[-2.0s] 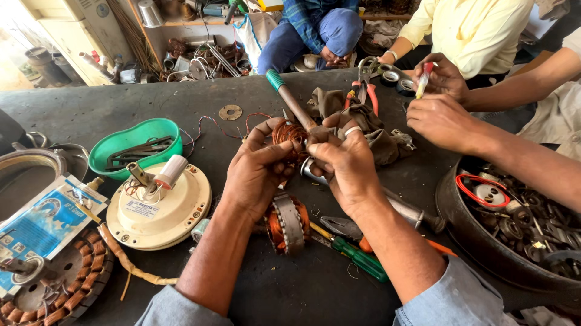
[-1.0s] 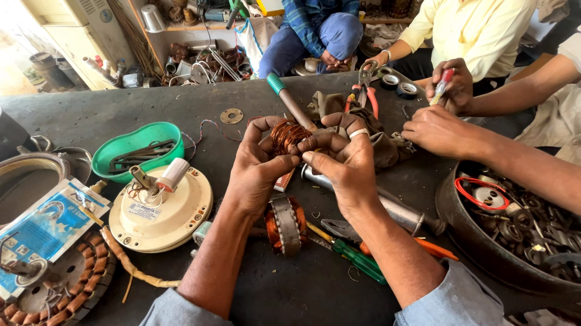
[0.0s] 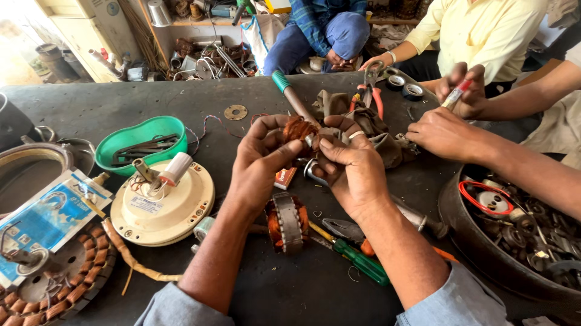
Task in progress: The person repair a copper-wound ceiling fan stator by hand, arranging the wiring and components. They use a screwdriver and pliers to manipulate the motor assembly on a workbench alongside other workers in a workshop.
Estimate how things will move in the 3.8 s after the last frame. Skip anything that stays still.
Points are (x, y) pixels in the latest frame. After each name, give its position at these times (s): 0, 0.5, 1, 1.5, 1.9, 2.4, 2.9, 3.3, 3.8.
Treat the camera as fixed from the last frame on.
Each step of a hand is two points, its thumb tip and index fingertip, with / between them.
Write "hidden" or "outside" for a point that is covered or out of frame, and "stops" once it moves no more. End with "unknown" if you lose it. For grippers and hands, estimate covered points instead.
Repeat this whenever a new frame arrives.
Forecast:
left hand: (296, 144)/(291, 122) (301, 147)/(289, 121) (298, 146)/(295, 125) (308, 158)/(299, 123) (299, 148)/(293, 122) (301, 150)/(296, 121) (298, 147)/(293, 122) (303, 149)/(290, 119) (298, 145)/(291, 122)
right hand: (325, 143)/(329, 121) (316, 145)/(334, 118) (337, 141)/(336, 119) (322, 144)/(339, 118) (330, 145)/(335, 121) (320, 144)/(335, 120) (321, 145)/(337, 121) (319, 145)/(332, 119) (324, 143)/(334, 118)

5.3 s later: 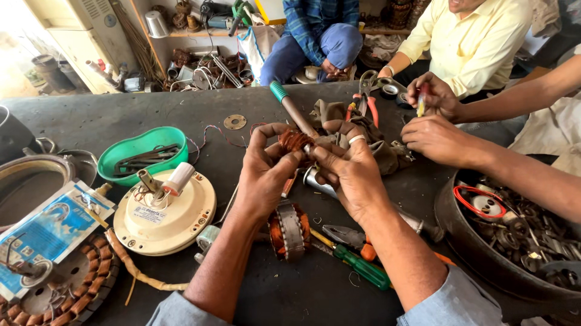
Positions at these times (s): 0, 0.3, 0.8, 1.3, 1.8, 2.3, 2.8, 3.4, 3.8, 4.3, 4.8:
right hand: (318, 150)/(329, 128) (315, 150)/(329, 126) (320, 152)/(331, 126) (319, 158)/(334, 130) (328, 156)/(331, 131) (325, 157)/(328, 130) (326, 157)/(327, 131) (327, 156)/(329, 132) (325, 156)/(330, 132) (328, 156)/(329, 133) (318, 162)/(331, 130)

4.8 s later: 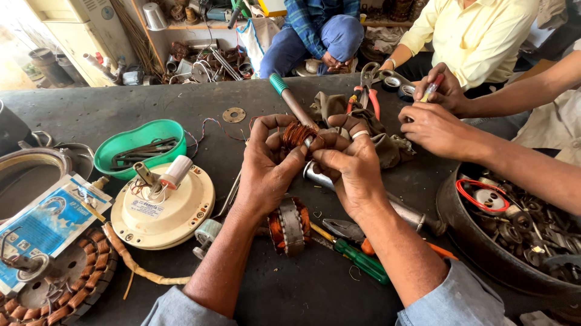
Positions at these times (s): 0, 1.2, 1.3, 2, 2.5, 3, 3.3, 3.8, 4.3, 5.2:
left hand: (303, 147)/(290, 122) (301, 153)/(288, 123) (300, 152)/(288, 122) (302, 155)/(288, 121) (289, 146)/(283, 123) (293, 148)/(287, 127) (295, 153)/(287, 129) (293, 158)/(287, 135) (295, 154)/(285, 129) (286, 147)/(278, 126)
right hand: (319, 153)/(332, 120) (324, 145)/(328, 119) (326, 148)/(327, 122) (325, 139)/(331, 122) (329, 137)/(327, 125) (331, 136)/(325, 129) (313, 153)/(327, 124) (310, 147)/(322, 125) (311, 148)/(322, 128) (323, 143)/(329, 123)

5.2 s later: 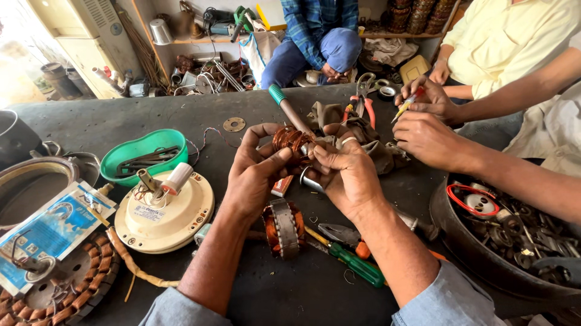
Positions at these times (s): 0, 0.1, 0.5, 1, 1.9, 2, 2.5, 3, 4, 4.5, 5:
left hand: (284, 151)/(277, 131) (284, 147)/(279, 129) (302, 163)/(287, 128) (297, 162)/(284, 131) (295, 157)/(287, 128) (297, 158)/(288, 127) (297, 159)/(286, 126) (299, 159)/(290, 130) (291, 154)/(282, 128) (292, 152)/(284, 131) (280, 153)/(283, 132)
right hand: (320, 147)/(326, 128) (321, 146)/(324, 128) (318, 144)/(324, 129) (311, 149)/(323, 128) (328, 146)/(328, 130) (328, 145)/(327, 129) (311, 155)/(325, 126) (328, 160)/(326, 130) (321, 143)/(323, 129) (320, 141)/(324, 135) (316, 147)/(316, 134)

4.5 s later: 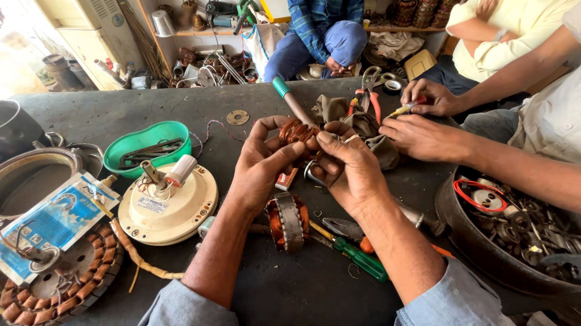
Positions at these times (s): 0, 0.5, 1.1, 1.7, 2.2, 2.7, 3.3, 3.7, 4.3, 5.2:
left hand: (296, 146)/(288, 124) (283, 146)/(288, 125) (288, 156)/(287, 126) (304, 161)/(287, 126) (305, 160)/(288, 120) (303, 165)/(289, 122) (305, 166)/(285, 123) (295, 156)/(285, 122) (301, 157)/(288, 123) (302, 155)/(288, 121)
right hand: (325, 134)/(329, 129) (321, 141)/(321, 127) (321, 145)/(323, 124) (313, 149)/(321, 125) (315, 145)/(323, 125) (321, 146)/(327, 125) (315, 149)/(328, 125) (319, 146)/(328, 125) stops

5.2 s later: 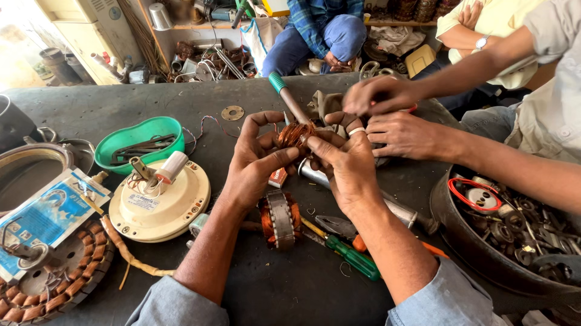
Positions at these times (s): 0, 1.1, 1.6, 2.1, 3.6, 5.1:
left hand: (294, 150)/(281, 116) (292, 149)/(276, 115) (285, 141)/(270, 111) (286, 141)/(275, 113) (291, 145)/(282, 119) (288, 144)/(282, 122)

